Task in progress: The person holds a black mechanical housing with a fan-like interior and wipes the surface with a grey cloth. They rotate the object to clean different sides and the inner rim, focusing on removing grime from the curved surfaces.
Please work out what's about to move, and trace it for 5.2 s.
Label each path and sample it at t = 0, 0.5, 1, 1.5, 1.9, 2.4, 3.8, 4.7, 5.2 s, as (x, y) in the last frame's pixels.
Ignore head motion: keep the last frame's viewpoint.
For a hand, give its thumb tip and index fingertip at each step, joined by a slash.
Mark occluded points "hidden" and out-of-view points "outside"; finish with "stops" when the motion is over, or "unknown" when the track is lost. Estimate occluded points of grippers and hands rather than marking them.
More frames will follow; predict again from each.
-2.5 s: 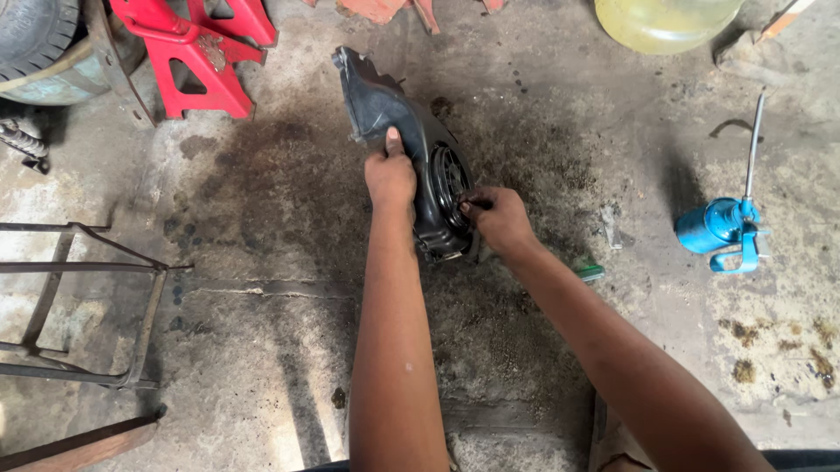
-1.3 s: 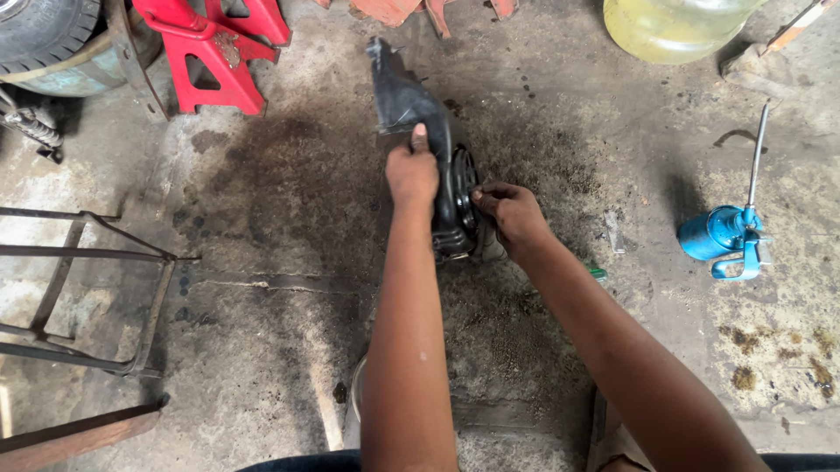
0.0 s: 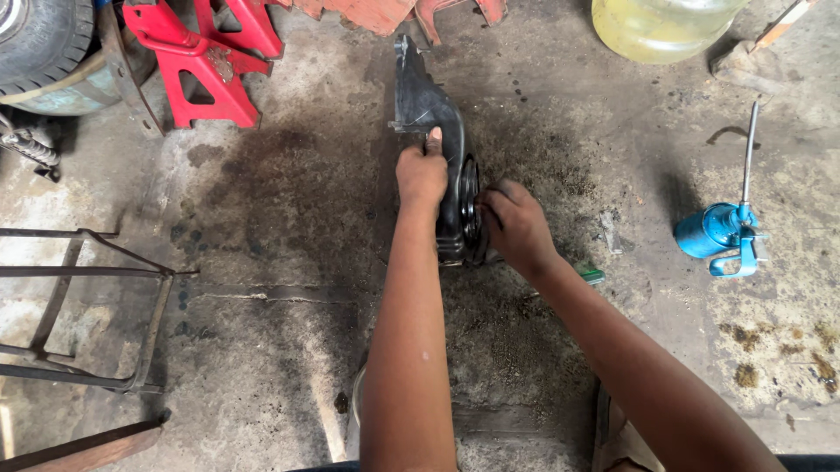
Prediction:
black plastic fan housing: (446, 149) (433, 152) (393, 173) (397, 171) (411, 160) (452, 147) stops
dirty grey cloth: (486, 236) (477, 232) (486, 213) (484, 223) (478, 230) (481, 234) (473, 242) (472, 249) (469, 250)
left hand: (436, 129)/(433, 153) (416, 128)/(422, 149) (344, 149)/(367, 155) (353, 148)/(372, 166) (389, 138)/(400, 166) (447, 139)/(438, 163) (442, 160)/(437, 180) (437, 160)/(432, 170) (439, 157)/(440, 176)
right hand: (482, 209)/(481, 199) (472, 216)/(466, 204) (493, 178)/(490, 177) (478, 179)/(481, 180) (466, 188)/(459, 179) (475, 199)/(475, 193) (471, 198)/(470, 203) (469, 206)/(468, 200) (468, 217)/(469, 211)

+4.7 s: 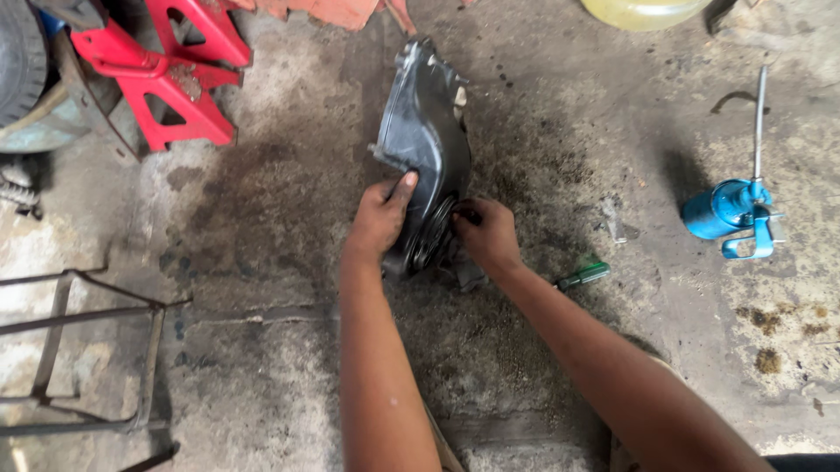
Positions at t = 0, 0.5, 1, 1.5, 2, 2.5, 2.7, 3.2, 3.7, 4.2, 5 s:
dirty grey cloth: (463, 261) (461, 261) (462, 258) (461, 260) (462, 257) (466, 259) (463, 256) (461, 256) (460, 260) (456, 245) (456, 247)
left hand: (415, 174)/(413, 182) (417, 170)/(422, 187) (412, 165)/(418, 176) (412, 168)/(419, 177) (408, 166)/(413, 172) (400, 165)/(408, 175) (405, 164)/(412, 176) (403, 166)/(408, 187) (408, 162)/(417, 171) (419, 167)/(420, 178) (410, 161)/(423, 178)
right hand: (456, 216)/(456, 209) (457, 226)/(457, 219) (455, 216)/(454, 218) (456, 214)/(454, 217) (452, 212)/(452, 213) (470, 217)/(463, 225) (458, 214)/(455, 222) (462, 214)/(460, 218) (448, 213)/(456, 216) stops

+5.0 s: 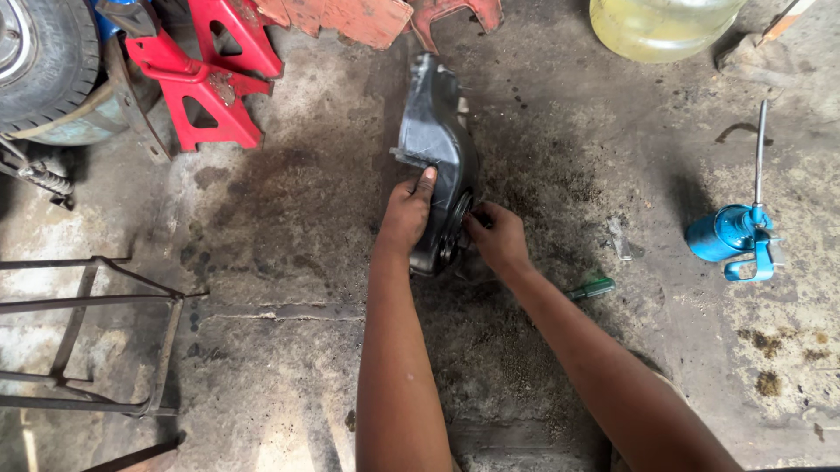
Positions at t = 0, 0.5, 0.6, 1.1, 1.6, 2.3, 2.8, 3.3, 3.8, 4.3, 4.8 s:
dirty grey cloth: (469, 252) (477, 268) (475, 260) (474, 259) (478, 258) (476, 257) (470, 258) (475, 264) (471, 259) (472, 277) (469, 259)
left hand: (432, 168)/(441, 185) (419, 169)/(412, 198) (415, 170)/(409, 195) (431, 171)/(414, 206) (444, 167)/(424, 196) (443, 167)/(425, 199) (444, 168)/(427, 205) (443, 168)/(424, 206) (428, 167)/(415, 208) (423, 168)/(413, 196) (433, 168)/(417, 211)
right hand: (468, 218)/(470, 216) (472, 220)/(467, 229) (465, 216)/(464, 226) (460, 218)/(454, 219) (469, 220)/(466, 221) (473, 216)/(477, 216) (472, 219)/(473, 218) (469, 229)/(463, 221) (468, 226)/(465, 222) (477, 248)/(476, 242) (469, 233)/(466, 218)

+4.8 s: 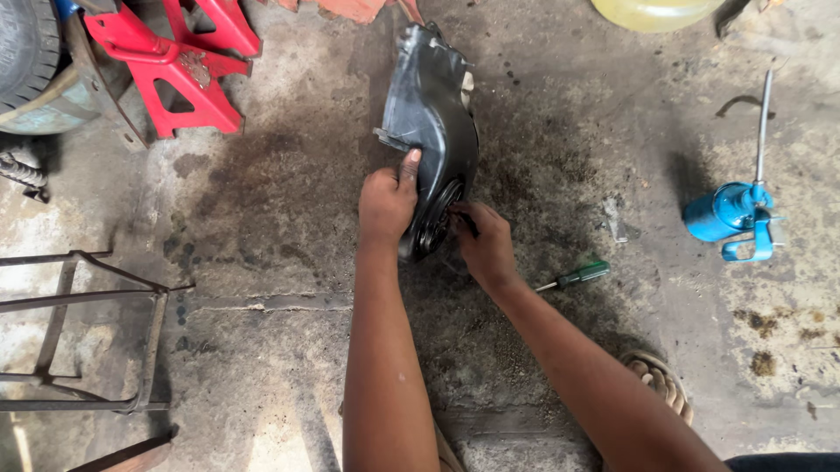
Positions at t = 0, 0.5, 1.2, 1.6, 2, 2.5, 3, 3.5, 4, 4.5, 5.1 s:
black plastic fan housing: (430, 138) (435, 143) (431, 139) (433, 141) (399, 161) (402, 160) (407, 153) (421, 148) (412, 149) (425, 147) (397, 157)
dirty grey cloth: (458, 249) (453, 255) (448, 254) (464, 267) (469, 254) (464, 257) (453, 234) (466, 247) (457, 255) stops
left hand: (418, 153)/(403, 199) (424, 154)/(409, 190) (420, 151)/(408, 190) (421, 152)/(405, 187) (363, 160)/(386, 189) (368, 159)/(387, 188) (382, 155)/(394, 189) (404, 150)/(399, 183) (391, 152)/(398, 185) (410, 149)/(401, 185) (369, 153)/(386, 193)
right hand: (458, 221)/(454, 206) (454, 229)/(450, 216) (450, 217)/(451, 213) (460, 235)/(457, 238) (464, 214)/(458, 215) (439, 223)/(451, 211) (442, 227)/(447, 219) (448, 221)/(448, 214) (449, 221)/(445, 216) (459, 221)/(453, 215) (451, 218)/(443, 210)

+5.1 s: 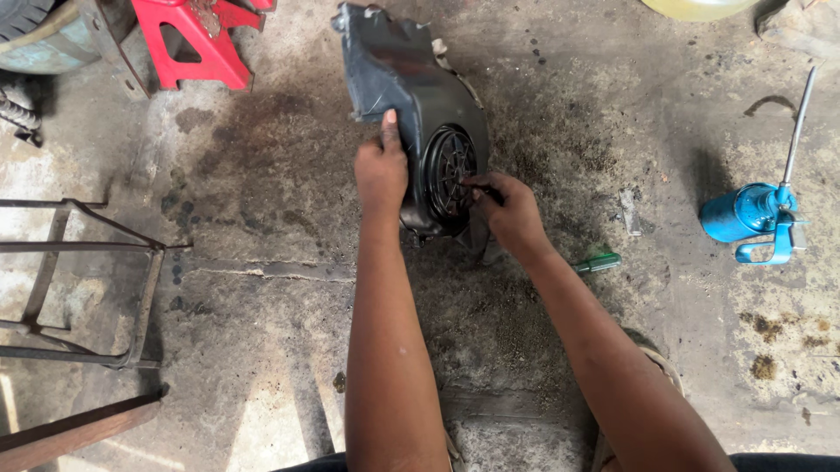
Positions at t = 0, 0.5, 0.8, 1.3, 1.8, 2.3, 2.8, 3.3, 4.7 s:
black plastic fan housing: (420, 123) (427, 120) (423, 126) (422, 131) (422, 124) (413, 160) (415, 157) (413, 156) (425, 151)
dirty grey cloth: (478, 228) (477, 213) (476, 224) (482, 220) (480, 227) (487, 232) (491, 229) (489, 232) (500, 219)
left hand: (392, 115)/(404, 161) (408, 96)/(408, 134) (398, 98)/(402, 137) (395, 96)/(393, 137) (397, 91)/(403, 135) (390, 98)/(394, 123) (395, 97)/(392, 117) (395, 96)/(394, 111) (418, 84)/(408, 109)
right hand: (471, 192)/(463, 183) (464, 191)/(472, 179) (463, 192)/(462, 177) (462, 190)/(470, 183) (479, 188)/(478, 186) (462, 202)/(467, 189) (471, 198)/(458, 181) (457, 200)/(463, 185) (484, 186)/(481, 183)

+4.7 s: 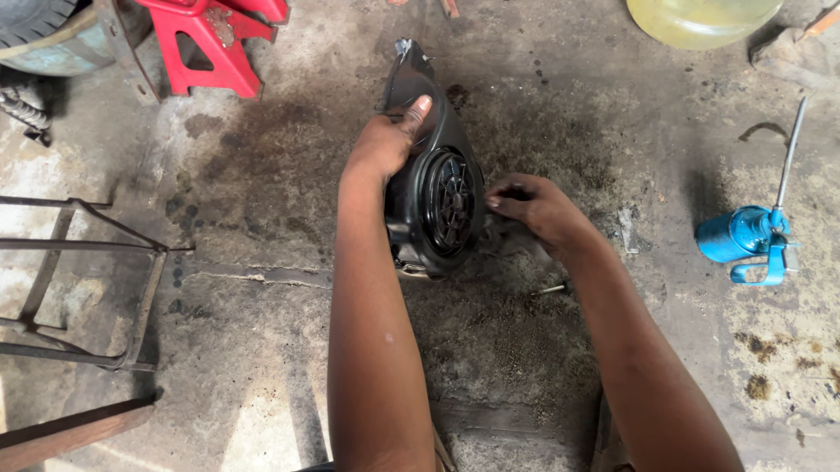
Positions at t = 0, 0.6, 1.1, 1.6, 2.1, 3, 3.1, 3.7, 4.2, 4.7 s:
dirty grey cloth: (501, 231) (478, 233) (477, 231) (476, 229) (479, 238) (476, 233) (478, 234) (476, 239) (479, 241) (484, 246)
left hand: (426, 99)/(414, 122) (421, 98)/(410, 120) (417, 100)/(408, 117) (420, 100)/(411, 118) (422, 98)/(410, 116) (419, 101)/(407, 114) (420, 99)/(407, 115) (428, 98)/(415, 113) (433, 99)/(414, 124) (434, 98)/(426, 108)
right hand: (488, 198)/(484, 195) (463, 217)/(472, 200) (465, 218)/(458, 201) (463, 212)/(464, 205) (466, 216)/(465, 204) (462, 213)/(468, 203) (464, 213)/(471, 202) (467, 216)/(458, 206) (464, 214)/(471, 199) (480, 196)/(480, 186)

